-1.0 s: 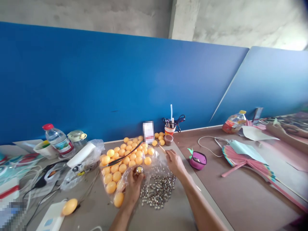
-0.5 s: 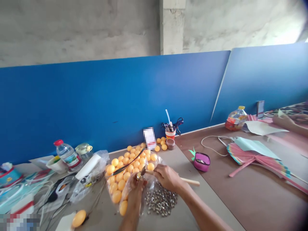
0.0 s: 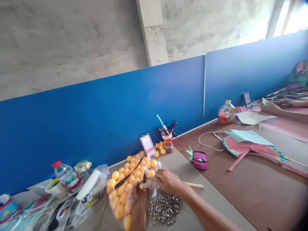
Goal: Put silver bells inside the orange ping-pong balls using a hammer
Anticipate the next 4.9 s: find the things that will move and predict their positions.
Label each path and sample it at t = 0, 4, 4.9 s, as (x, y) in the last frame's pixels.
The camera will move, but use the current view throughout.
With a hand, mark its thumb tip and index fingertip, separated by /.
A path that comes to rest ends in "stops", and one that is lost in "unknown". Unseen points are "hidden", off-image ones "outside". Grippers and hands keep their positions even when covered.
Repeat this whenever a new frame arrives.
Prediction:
wooden-handled hammer: (171, 182) (188, 175) (188, 175)
right hand: (156, 176)/(157, 182) (147, 186)/(148, 185) (147, 188)/(149, 187)

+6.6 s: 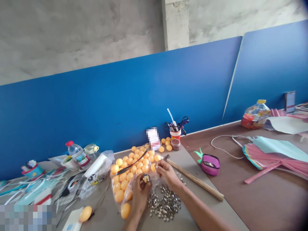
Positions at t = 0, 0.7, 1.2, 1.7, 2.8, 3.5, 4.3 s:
wooden-handled hammer: (193, 178) (192, 178) (186, 176) (176, 185) (195, 177) (195, 175) (195, 179)
right hand: (156, 167)/(156, 169) (176, 164)/(174, 165) (169, 161)/(167, 165) (157, 176)/(157, 184) (177, 162)/(175, 164) (179, 164)/(176, 163) (162, 185)/(161, 187)

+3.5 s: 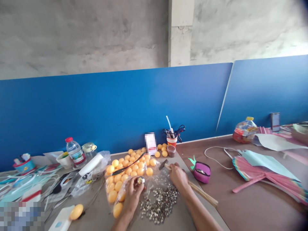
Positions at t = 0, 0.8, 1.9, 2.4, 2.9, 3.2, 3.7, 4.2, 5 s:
orange ball studded with silver bells: (140, 181) (141, 182) (144, 184) (145, 185) (146, 186) (146, 187) (147, 187) (146, 187) (142, 183)
left hand: (144, 182)/(141, 178) (144, 182)/(142, 178) (148, 185)/(146, 180) (148, 188)/(145, 180) (148, 190)/(146, 181) (148, 192)/(147, 182) (147, 192)/(147, 183) (147, 192)/(148, 184) (146, 184)/(143, 179)
right hand: (173, 170)/(170, 170) (155, 189)/(154, 192) (148, 179)/(150, 179) (148, 184)/(149, 185) (150, 185)/(149, 187) (152, 187)/(150, 187) (154, 187)/(150, 188) (153, 187)/(150, 186) (172, 169)/(171, 169)

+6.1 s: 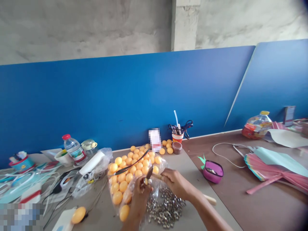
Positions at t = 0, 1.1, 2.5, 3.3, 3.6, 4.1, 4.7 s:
wooden-handled hammer: (180, 187) (199, 183) stops
orange ball studded with silver bells: hidden (145, 181) (146, 182) (148, 181) (150, 182) (151, 184) (151, 184)
right hand: (163, 175)/(166, 185) (180, 167)/(180, 168) (163, 191)/(161, 193) (159, 181)/(156, 181) (157, 185)/(155, 184) (157, 185)/(156, 184) (157, 187)/(155, 188)

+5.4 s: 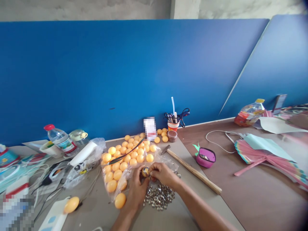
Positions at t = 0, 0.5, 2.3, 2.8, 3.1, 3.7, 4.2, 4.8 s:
wooden-handled hammer: (192, 169) (192, 169) (193, 169) (191, 168) (173, 170) (178, 166) (193, 169) (176, 172)
right hand: (152, 175)/(150, 175) (153, 176)/(150, 176) (171, 153)/(169, 151) (174, 152)/(171, 152) (158, 165)/(159, 170) (161, 159)/(160, 160) (174, 155)/(175, 156) (159, 163)/(161, 170)

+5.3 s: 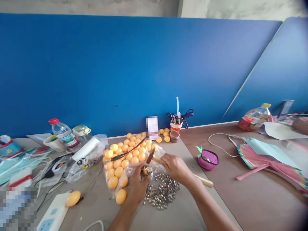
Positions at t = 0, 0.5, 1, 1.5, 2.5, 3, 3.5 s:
wooden-handled hammer: (180, 170) (194, 169) (193, 173) stops
right hand: (161, 160)/(163, 166) (176, 150)/(176, 154) (173, 154)/(169, 153) (158, 179)/(156, 180) (154, 167)/(155, 166) (153, 171)/(152, 170) (152, 173)/(152, 173)

